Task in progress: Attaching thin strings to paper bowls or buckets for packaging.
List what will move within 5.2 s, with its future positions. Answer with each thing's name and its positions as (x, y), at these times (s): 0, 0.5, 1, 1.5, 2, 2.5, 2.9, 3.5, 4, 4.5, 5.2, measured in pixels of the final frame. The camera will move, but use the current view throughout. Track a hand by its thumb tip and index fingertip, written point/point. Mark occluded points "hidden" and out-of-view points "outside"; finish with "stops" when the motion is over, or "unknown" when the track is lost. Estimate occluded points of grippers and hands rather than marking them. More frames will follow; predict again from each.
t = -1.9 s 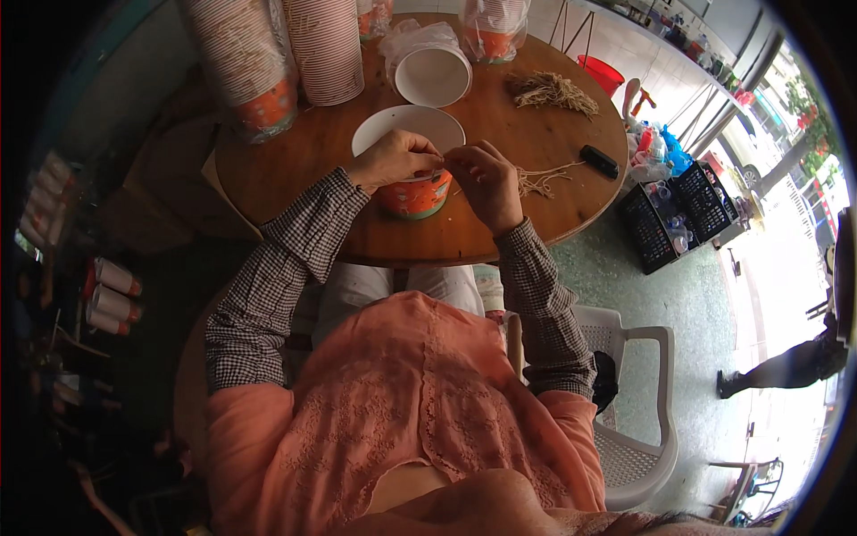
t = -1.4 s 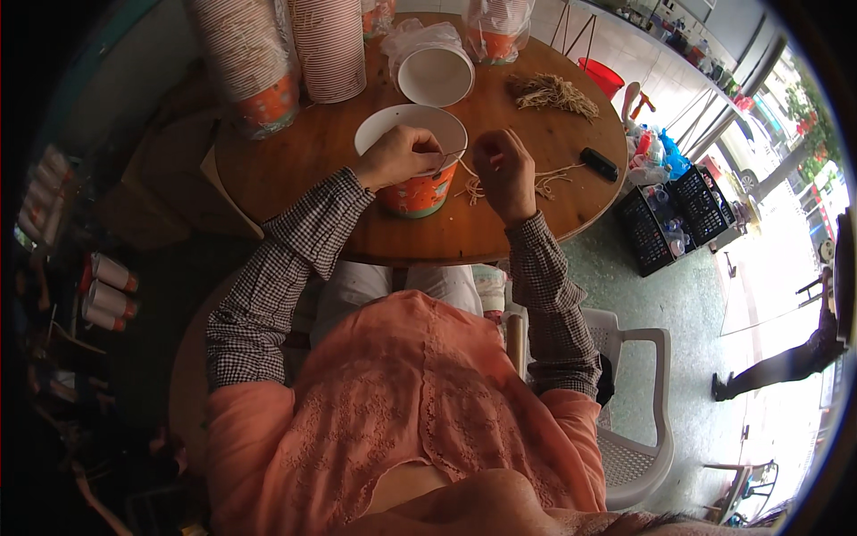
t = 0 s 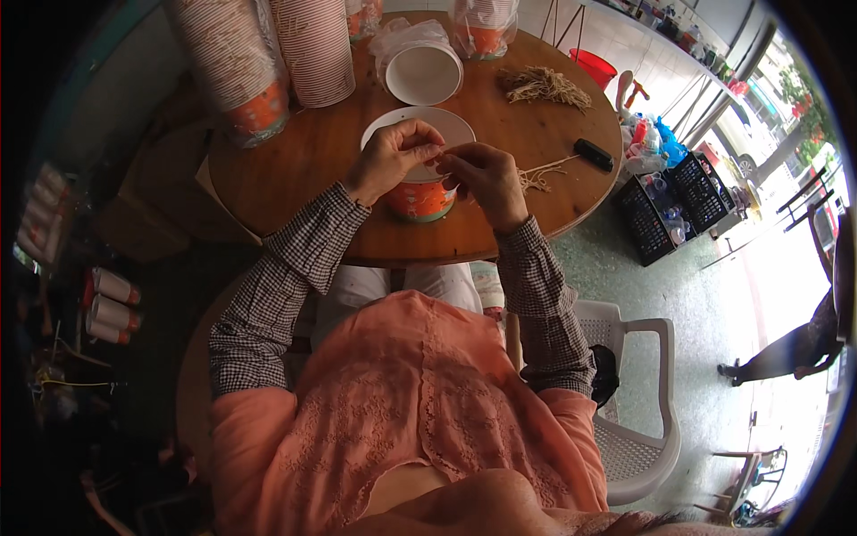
orange paper bucket with white inside: (419, 159) (419, 159) (419, 159) (403, 155) (404, 159) (414, 161) (414, 161) (414, 161) (414, 161) (368, 153) (334, 174)
thin tan string: (443, 154) (441, 156) (446, 158) (445, 156) (450, 153) (448, 157) (451, 167) (464, 163) (478, 157) (438, 166) (355, 230)
left hand: (439, 147)/(442, 143) (438, 147)/(436, 142) (444, 156)/(444, 153) (437, 150)/(446, 157) (446, 155)/(455, 155) (440, 152)/(438, 149) (431, 165)/(426, 159) (451, 175)/(448, 169) (450, 176)/(447, 168) (356, 161)/(355, 161) (301, 187)/(301, 189)
right hand: (449, 155)/(443, 157) (450, 160)/(451, 158) (454, 158)/(456, 155) (449, 161)/(458, 147) (461, 157)/(458, 150) (465, 163)/(463, 159) (474, 168)/(473, 166) (485, 148)/(488, 131) (526, 133)/(522, 128) (517, 174)/(513, 173) (425, 185)/(425, 178)

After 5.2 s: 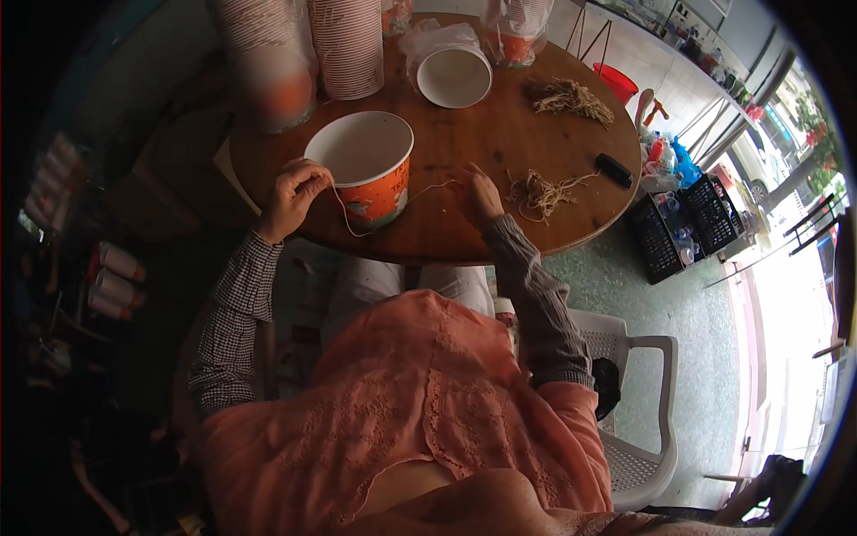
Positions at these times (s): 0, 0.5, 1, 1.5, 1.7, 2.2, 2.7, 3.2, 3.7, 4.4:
orange paper bucket with white inside: (364, 167) (394, 173) stops
thin tan string: (379, 225) (392, 270) (462, 154) (432, 208) (433, 210) (430, 220) (435, 217) (435, 222) (451, 204) (467, 134)
left hand: (330, 178)/(329, 179) (341, 180)/(344, 181) (386, 192)/(393, 176) (441, 232)/(443, 216) (435, 224)/(443, 221) (423, 216)/(438, 205) (413, 210)/(427, 206) (423, 213)/(421, 221) (447, 208)/(442, 202) (420, 213)/(423, 195)
right hand: (450, 187)/(451, 180) (477, 215)/(475, 208) (501, 172)/(500, 169) (448, 229)/(444, 221) (451, 219)/(449, 204) (435, 235)/(435, 218) (445, 227)/(443, 227) (445, 230)/(449, 223) (468, 210)/(474, 208) (503, 110)/(500, 111)

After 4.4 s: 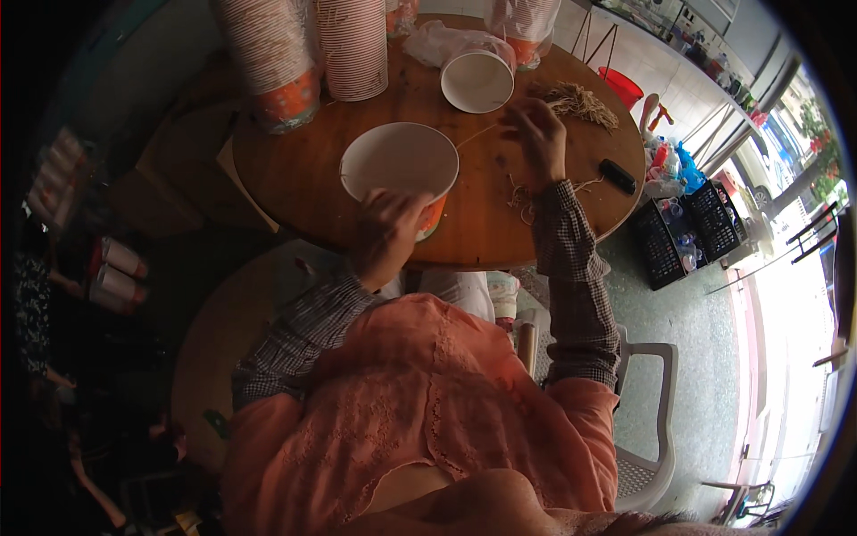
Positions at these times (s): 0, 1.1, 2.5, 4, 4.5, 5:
orange paper bucket with white inside: (400, 176) (397, 182) (398, 181) (401, 175) (402, 175) (419, 161)
thin tan string: (471, 137) (451, 164) (459, 175) (448, 166) (448, 164) (437, 168)
left hand: (422, 215)/(426, 198) (422, 205)/(432, 190) (445, 219)/(437, 214) (424, 195)/(426, 175) (424, 194)/(427, 177) (413, 194)/(415, 185)
right hand: (508, 113)/(505, 114) (455, 209)/(451, 206) (454, 229)/(456, 224) (449, 193)/(442, 193) (438, 192)/(435, 192) (461, 181)/(463, 174)

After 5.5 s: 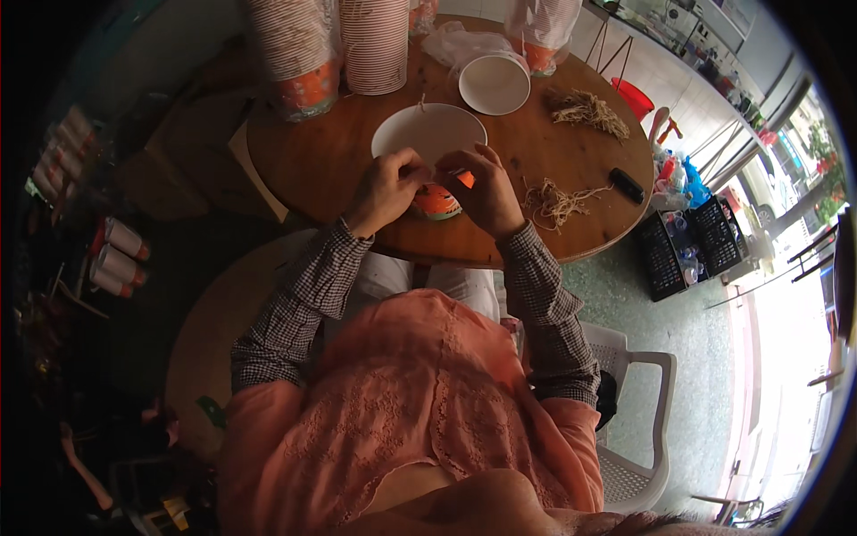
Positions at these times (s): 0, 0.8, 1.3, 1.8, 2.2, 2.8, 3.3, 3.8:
thin tan string: (431, 145) (445, 160) (435, 146) (452, 161) (456, 168) (437, 165) (442, 151) (445, 169)
left hand: (430, 173)/(426, 172) (446, 171)/(441, 155) (442, 171)/(441, 165) (436, 158)/(440, 160) (442, 164)/(446, 166) (431, 158)/(435, 155) stops
right hand: (444, 176)/(445, 166) (454, 163)/(453, 159) (454, 164)/(454, 165) (475, 168)/(477, 153) (471, 177)/(473, 165) (466, 181)/(461, 171) (461, 165)/(453, 156) (453, 174)/(452, 169)

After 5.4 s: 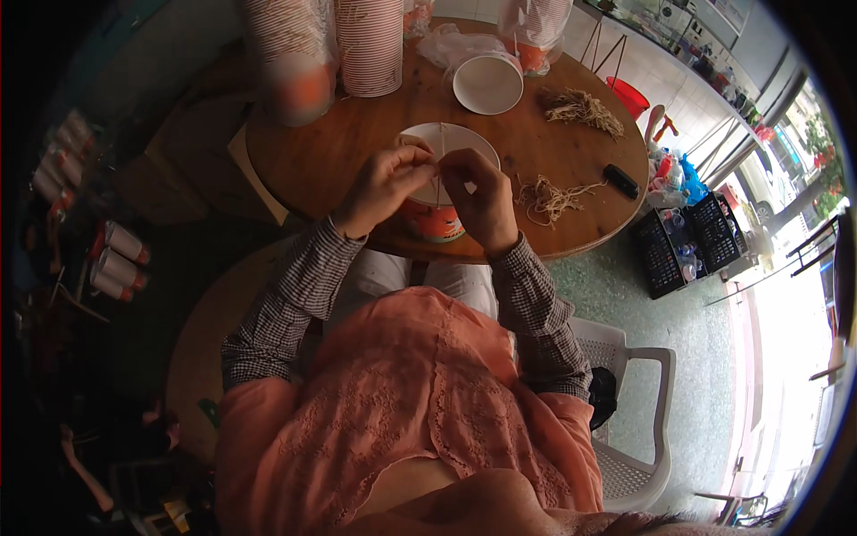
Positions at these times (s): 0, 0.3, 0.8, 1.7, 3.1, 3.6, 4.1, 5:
orange paper bucket with white inside: (443, 178) (437, 170) (450, 180) (450, 184) (462, 183) (444, 173) (431, 170) outside
thin tan string: (441, 161) (435, 151) (457, 154) (458, 183) (485, 198) (437, 187) (429, 216) hidden
left hand: (424, 167)/(429, 157) (427, 163)/(439, 163) (455, 187)/(458, 173) (439, 189)/(434, 187) (456, 219)/(448, 216) (405, 178)/(404, 178) (403, 209)/(404, 197) outside
right hand: (449, 173)/(448, 165) (445, 176)/(445, 161) (471, 173)/(466, 166) (475, 185)/(477, 177) (547, 161)/(547, 157) (499, 224)/(499, 201) (475, 248)/(471, 232) (464, 155)/(463, 143)

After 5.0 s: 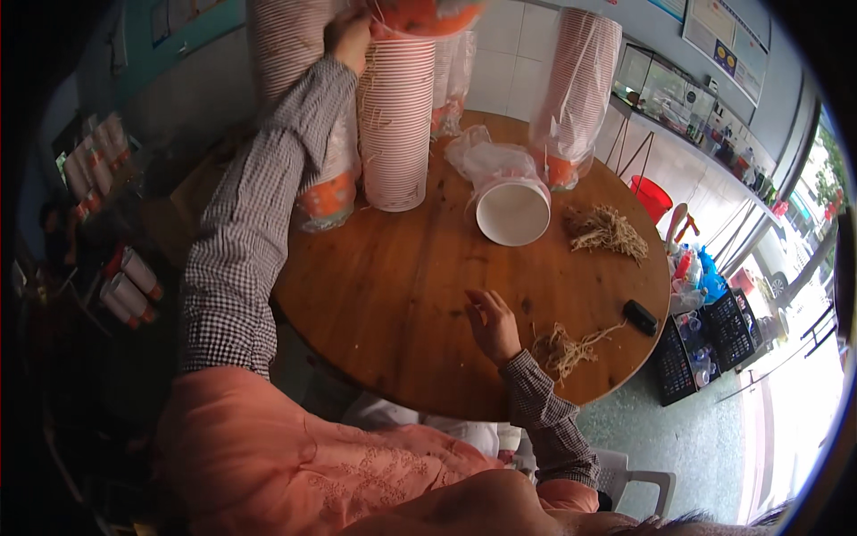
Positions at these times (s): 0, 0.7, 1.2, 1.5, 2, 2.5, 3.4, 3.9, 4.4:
orange paper bucket with white inside: (423, 13) (369, 12) (377, 10) (393, 13) (390, 12) (375, 11) (375, 27) hidden hidden
thin tan string: hidden outside (384, 17) (399, 20) (399, 20) (399, 20) hidden hidden hidden
orange paper bucket with white inside: (513, 212) (513, 212) (513, 212) (513, 212) (513, 212) (513, 212) (513, 212) (499, 209) (487, 211)
left hand: (358, 13)/(365, 13) outside (344, 13)/(337, 19) outside outside outside (420, 246)/(423, 237) (445, 263)/(448, 260) (453, 229)/(450, 221)
right hand: (468, 307)/(468, 292) (442, 342)/(436, 328) (443, 343)/(437, 332) (446, 341)/(442, 331) (441, 347)/(437, 338) (437, 347)/(433, 340) (489, 272)/(489, 269) (525, 225)/(539, 227) (518, 226)/(527, 232)

